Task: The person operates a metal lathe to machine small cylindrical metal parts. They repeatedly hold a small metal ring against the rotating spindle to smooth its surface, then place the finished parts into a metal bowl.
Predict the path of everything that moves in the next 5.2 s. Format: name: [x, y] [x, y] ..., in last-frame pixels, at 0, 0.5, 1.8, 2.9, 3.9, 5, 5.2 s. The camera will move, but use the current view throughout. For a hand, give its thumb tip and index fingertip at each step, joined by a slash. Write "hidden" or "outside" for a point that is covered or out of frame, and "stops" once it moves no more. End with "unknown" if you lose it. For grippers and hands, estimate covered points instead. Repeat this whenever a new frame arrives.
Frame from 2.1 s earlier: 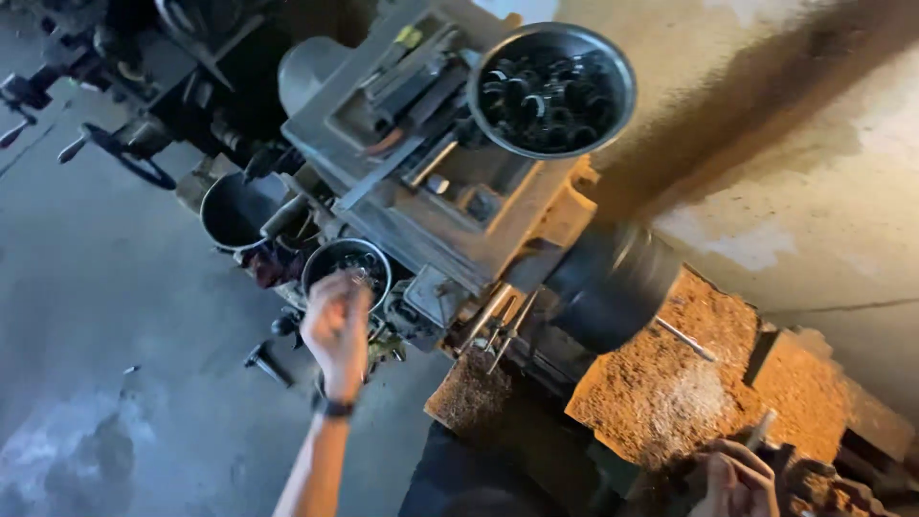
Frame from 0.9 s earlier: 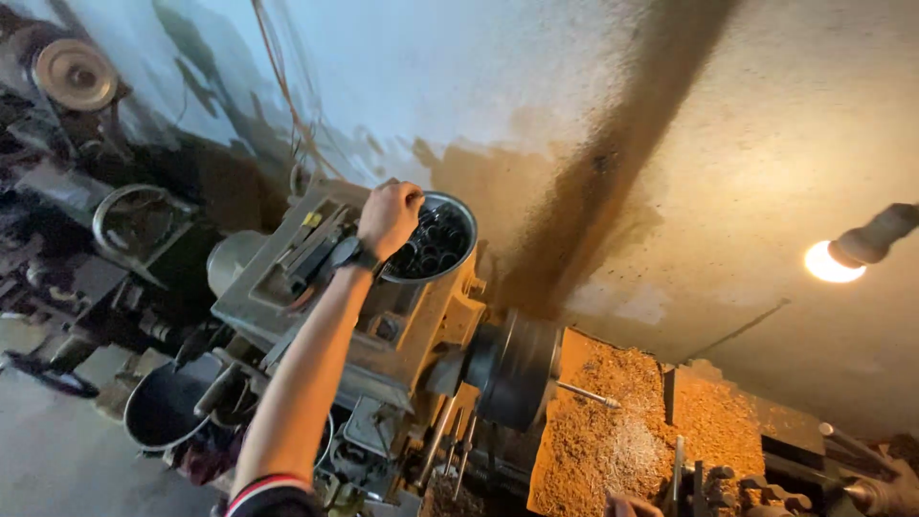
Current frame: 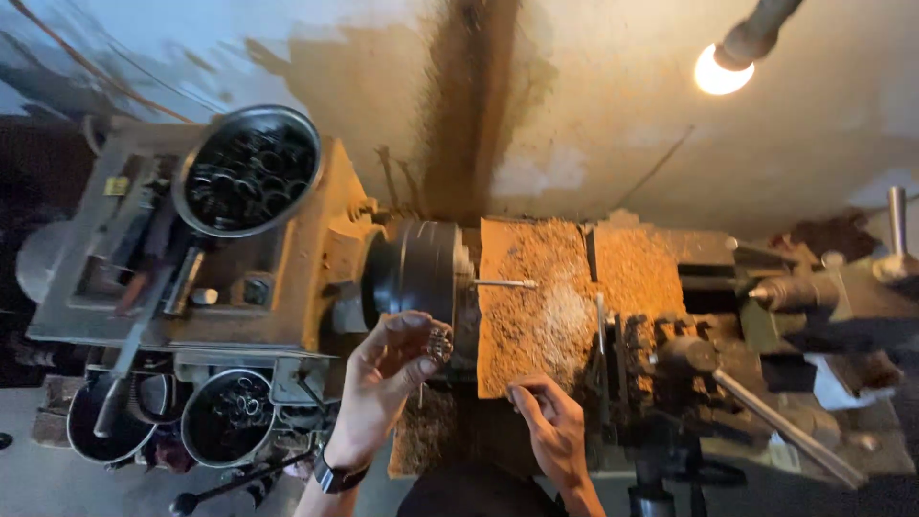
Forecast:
small slotted metal ring: [439, 345] [494, 373] [463, 396] [398, 440] [578, 398] [526, 355] [535, 322]
left hand: [431, 361]/[426, 321] [491, 389]/[494, 360] [463, 419]/[451, 374] [385, 453]/[381, 409] [566, 405]/[569, 378] [527, 360]/[526, 346] [528, 333]/[526, 312]
right hand: [521, 391]/[514, 388] [528, 394]/[523, 392] [528, 406]/[524, 387] [421, 445]/[419, 402] [577, 414]/[583, 392] [523, 375]/[519, 357] [541, 327]/[538, 316]

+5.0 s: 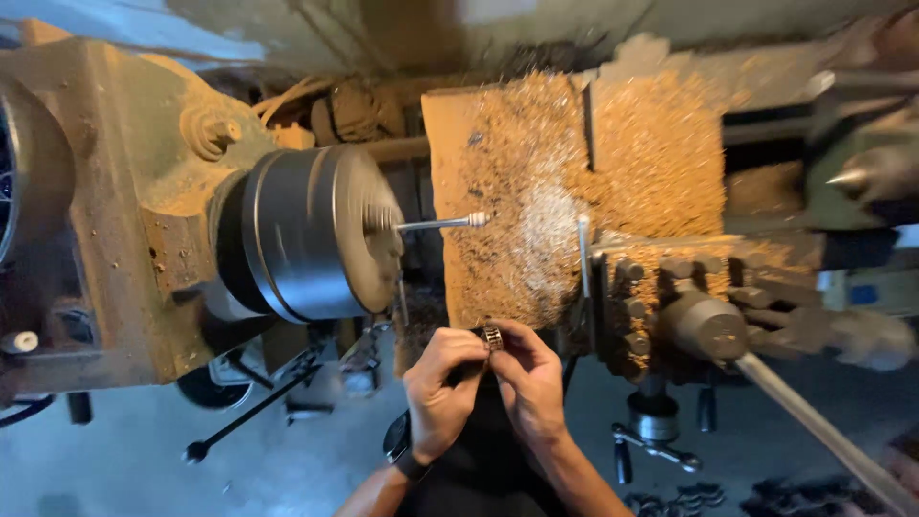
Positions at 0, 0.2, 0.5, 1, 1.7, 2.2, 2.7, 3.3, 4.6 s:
small slotted metal ring: [492, 337] [515, 268] [505, 236] [502, 232] stops
left hand: [488, 356]/[480, 347] [492, 309]/[482, 289] [493, 262]/[479, 224] [494, 248]/[492, 226] [492, 240]/[491, 218] [493, 243]/[493, 218] [495, 242]/[495, 217] [493, 241]/[493, 215] [489, 240]/[488, 214]
right hand: [494, 356]/[491, 325] [522, 277]/[522, 257] [519, 233]/[518, 215] [508, 229]/[507, 214] [508, 224]/[501, 220] stops

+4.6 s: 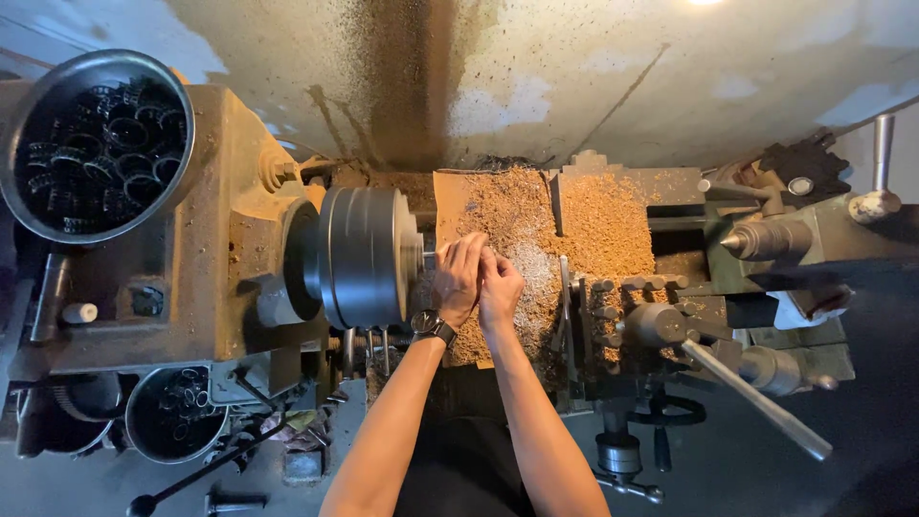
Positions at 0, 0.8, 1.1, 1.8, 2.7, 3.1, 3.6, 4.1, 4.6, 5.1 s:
small slotted metal ring: [485, 250] [486, 246] [486, 248] [486, 246] [487, 246] [488, 247] [485, 245] [483, 247] [484, 240] [514, 312]
left hand: [480, 256]/[481, 235] [482, 254]/[483, 234] [483, 254]/[483, 234] [482, 253]/[483, 232] [482, 255]/[483, 233] [483, 254]/[483, 233] [482, 254]/[483, 233] [481, 254]/[481, 234] [478, 252]/[478, 230] [482, 329]/[485, 318]
right hand: [487, 250]/[482, 250] [490, 248]/[484, 245] [489, 249]/[484, 245] [487, 247]/[481, 250] [490, 246]/[481, 249] [488, 246]/[480, 253] [488, 245]/[481, 249] [487, 246]/[479, 251] [490, 234]/[483, 252] [497, 319]/[515, 295]

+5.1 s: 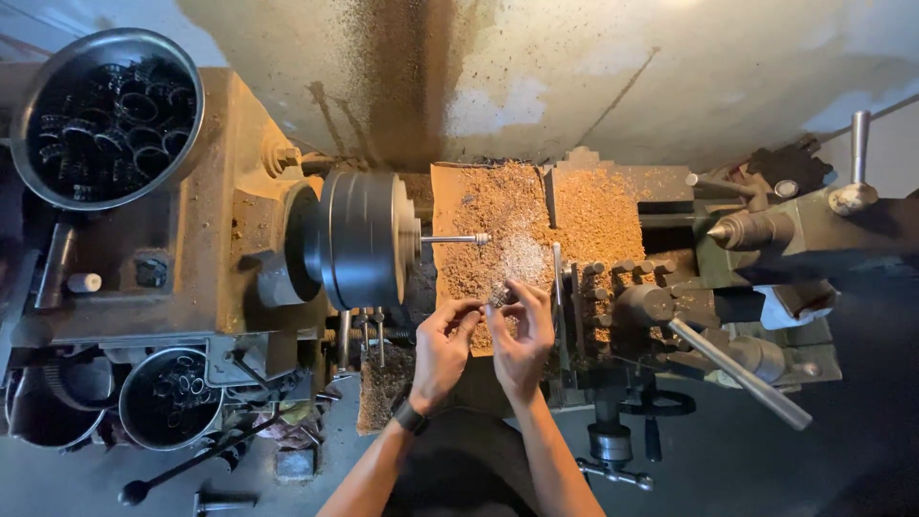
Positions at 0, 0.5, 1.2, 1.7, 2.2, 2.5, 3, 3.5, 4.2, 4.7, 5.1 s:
small slotted metal ring: [507, 297] [495, 303] [491, 300] [477, 247] [481, 244] stops
left hand: [477, 315]/[479, 305] [477, 316]/[482, 308] [480, 309]/[486, 300] [475, 256]/[473, 225] [472, 250]/[479, 228] [471, 249]/[478, 226] [477, 240]/[479, 224] stops
right hand: [491, 304]/[509, 282] [482, 316]/[503, 287] [494, 308]/[495, 293] [486, 247]/[483, 240] [484, 246]/[480, 237] [483, 243]/[479, 240] stops

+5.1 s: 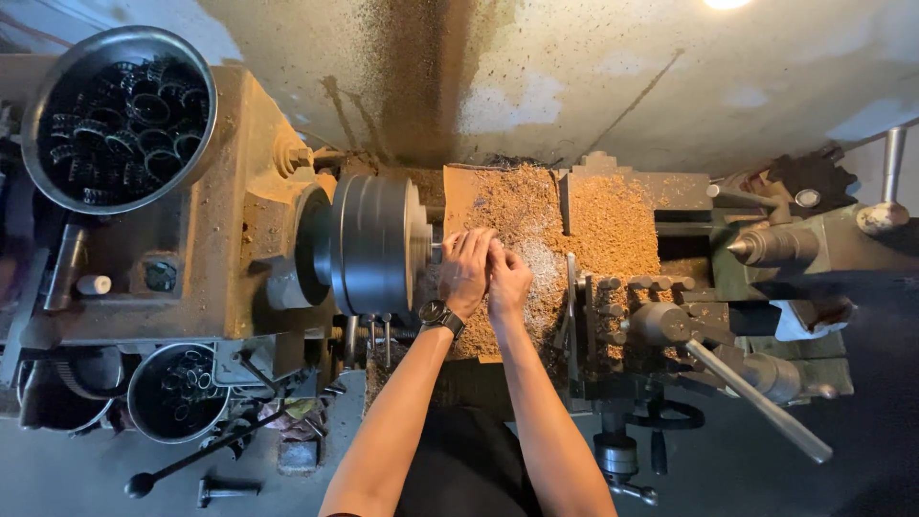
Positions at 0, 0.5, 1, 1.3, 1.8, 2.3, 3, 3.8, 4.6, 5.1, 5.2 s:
small slotted metal ring: [492, 244] [491, 243] [490, 243] [491, 239] [495, 241] [492, 242] [497, 255] [515, 336] [193, 447] hidden hidden
left hand: [490, 247]/[492, 230] [490, 248]/[492, 231] [490, 248]/[492, 230] [489, 246]/[490, 230] [490, 246]/[492, 229] [491, 246]/[492, 229] [492, 276]/[487, 249] [502, 346]/[503, 331] [199, 427]/[186, 429] outside outside
right hand: [494, 244]/[488, 246] [495, 244]/[488, 247] [495, 242]/[488, 248] [496, 242]/[487, 243] [497, 243]/[488, 244] [496, 242]/[489, 249] [510, 246]/[500, 252] [506, 349]/[528, 324] [463, 355]/[462, 333] [489, 334]/[489, 319] [487, 335]/[487, 318]

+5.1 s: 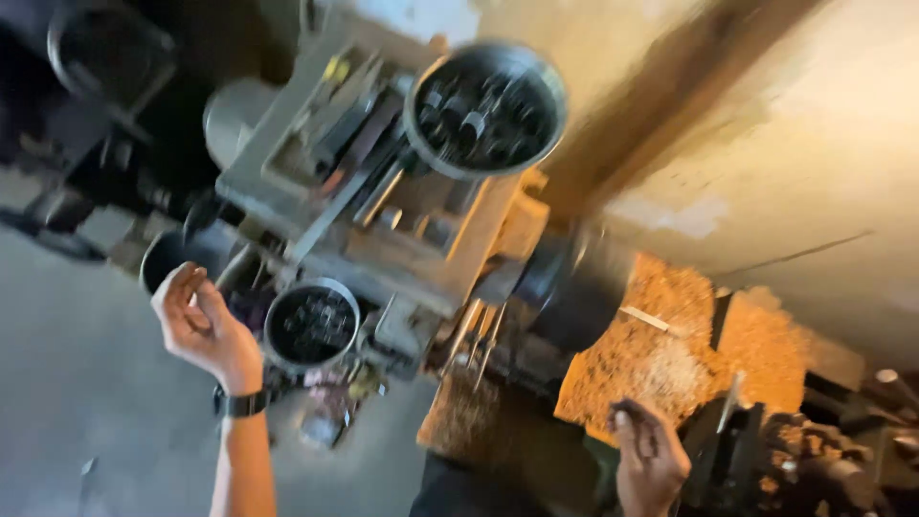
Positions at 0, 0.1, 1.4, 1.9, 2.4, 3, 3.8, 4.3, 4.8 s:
small slotted metal ring: hidden hidden [670, 445] [709, 472] [694, 470] [660, 434] [682, 504] [681, 500] [698, 465]
left hand: [208, 283]/[201, 274] [280, 223]/[277, 214] [656, 425]/[661, 425] [694, 463]/[706, 459] [682, 460]/[691, 457] [650, 454]/[672, 434] [666, 503]/[690, 488] [683, 510]/[700, 491] [697, 471]/[715, 451]
right hand: [628, 417]/[632, 403] [624, 416]/[628, 401] [663, 467]/[707, 435] [686, 463]/[741, 470] [684, 469]/[728, 471] [640, 441]/[641, 428] [674, 515]/[681, 510] [660, 511]/[662, 506] [685, 480]/[701, 471]

